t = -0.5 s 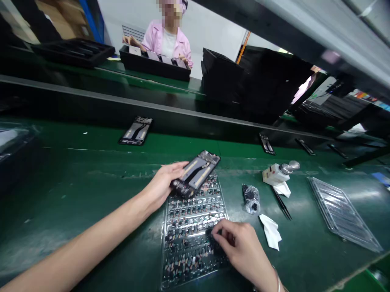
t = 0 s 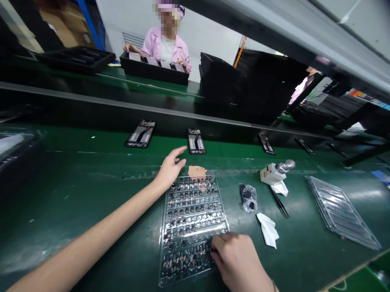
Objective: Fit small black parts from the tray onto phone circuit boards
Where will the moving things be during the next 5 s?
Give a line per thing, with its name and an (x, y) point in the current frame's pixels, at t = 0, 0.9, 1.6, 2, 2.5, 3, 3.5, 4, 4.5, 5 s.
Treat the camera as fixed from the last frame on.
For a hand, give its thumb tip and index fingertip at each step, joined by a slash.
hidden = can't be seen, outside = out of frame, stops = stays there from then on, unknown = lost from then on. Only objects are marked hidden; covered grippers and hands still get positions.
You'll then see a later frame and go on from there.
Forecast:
small black part: hidden (211, 231) (194, 226) (192, 225) (191, 227) (193, 217) (197, 227) (198, 227) (198, 225) (197, 221)
left hand: (186, 160)/(188, 147) (198, 238)/(196, 228) (192, 223)/(182, 239) (192, 227)/(181, 242) (193, 226)/(181, 240) (191, 219)/(189, 230) (195, 224)/(197, 234) (195, 226)/(196, 236) (194, 223)/(194, 234) (192, 221)/(193, 232)
right hand: (218, 253)/(215, 254) (214, 235)/(212, 243) (198, 228)/(198, 227) (194, 228)/(195, 227) (194, 230)/(195, 233) (214, 216)/(215, 220) (259, 206)/(261, 205) (255, 207)/(255, 208) (205, 229)/(204, 231) (201, 225)/(202, 227)

